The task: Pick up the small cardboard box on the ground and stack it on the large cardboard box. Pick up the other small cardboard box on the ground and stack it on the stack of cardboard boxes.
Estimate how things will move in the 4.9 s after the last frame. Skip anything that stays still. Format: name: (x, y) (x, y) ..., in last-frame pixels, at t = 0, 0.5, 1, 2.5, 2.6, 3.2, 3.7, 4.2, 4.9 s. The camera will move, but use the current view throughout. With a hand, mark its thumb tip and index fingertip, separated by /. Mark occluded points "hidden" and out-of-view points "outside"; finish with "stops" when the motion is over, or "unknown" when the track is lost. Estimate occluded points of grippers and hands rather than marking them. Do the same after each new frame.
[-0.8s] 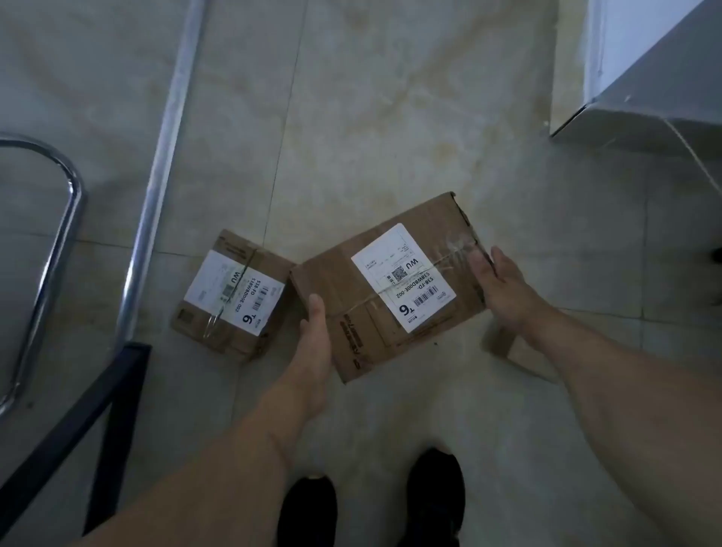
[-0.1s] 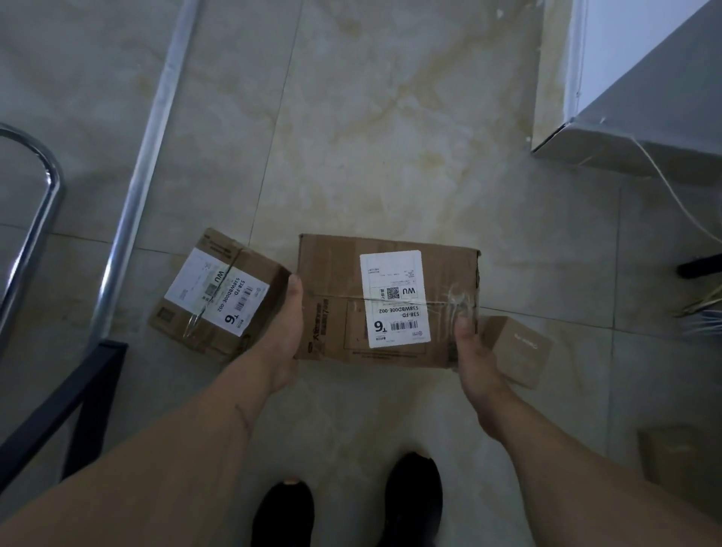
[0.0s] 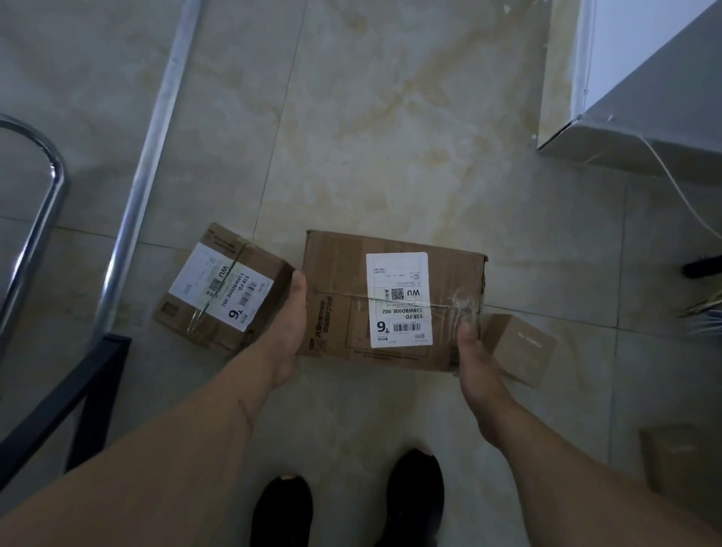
medium cardboard box with shipping label: (221, 288) (221, 288) (221, 288) (361, 249) (384, 267) (395, 300) stops
small brown box with white printing: (521, 348) (521, 348) (521, 348) (521, 348) (521, 348) (521, 348) (521, 348) (528, 351) (550, 348)
left hand: (302, 268)/(335, 284) (242, 275)/(254, 280) (115, 314)/(159, 324) (258, 204)/(327, 237) (294, 221)/(356, 257) (330, 243)/(374, 273) (600, 346)/(532, 276) (529, 311)/(535, 335) (542, 309)/(572, 350)
right hand: (465, 316)/(461, 325) (443, 273)/(448, 290) (218, 252)/(250, 221) (419, 233)/(421, 240) (443, 252)/(431, 267) (457, 304)/(439, 300) (610, 329)/(574, 334) (607, 348)/(579, 352) (632, 335)/(571, 342)

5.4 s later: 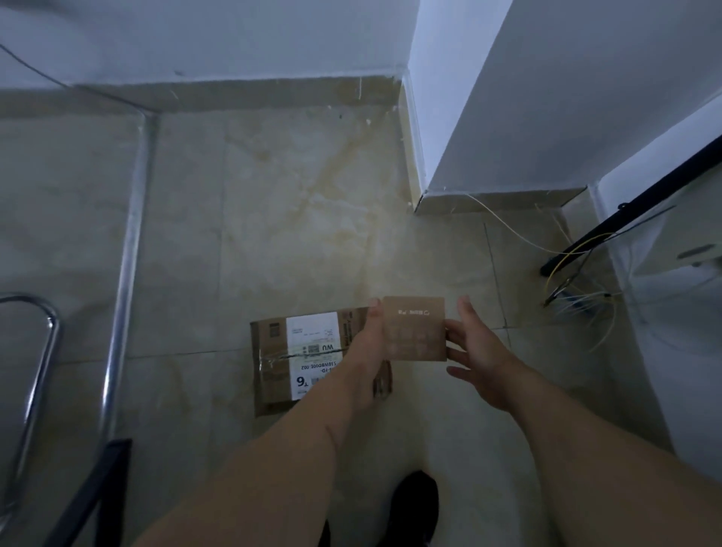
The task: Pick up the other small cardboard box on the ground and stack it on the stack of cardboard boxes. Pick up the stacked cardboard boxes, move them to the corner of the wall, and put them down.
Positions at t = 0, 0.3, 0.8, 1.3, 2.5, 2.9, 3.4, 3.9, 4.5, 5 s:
large cardboard box with shipping label: (323, 361) (323, 361) (323, 361) (323, 361) (319, 363) (323, 361) (309, 319) (306, 184) (333, 79) (346, 91)
medium cardboard box with shipping label: (310, 358) (310, 358) (310, 358) (310, 358) (310, 358) (319, 354) (301, 303) (298, 148) (330, 40) (346, 60)
small brown box with white printing: (414, 328) (336, 340) (295, 360) (298, 359) (309, 357) (313, 354) (300, 298) (298, 149) (330, 43) (347, 62)
left hand: (378, 301)/(416, 329) (292, 315)/(333, 333) (247, 342)/(291, 358) (249, 340)/(295, 357) (254, 356)/(285, 370) (262, 358)/(280, 364) (227, 299)/(257, 317) (202, 119)/(242, 178) (262, 14)/(285, 79) (294, 44)/(304, 89)
right hand: (462, 296)/(435, 317) (387, 303)/(354, 335) (330, 319)/(299, 354) (328, 320)/(306, 348) (377, 344)/(396, 348) (377, 338)/(377, 340) (375, 293)/(370, 308) (377, 147)/(373, 185) (386, 45)/(381, 90) (389, 63)/(386, 92)

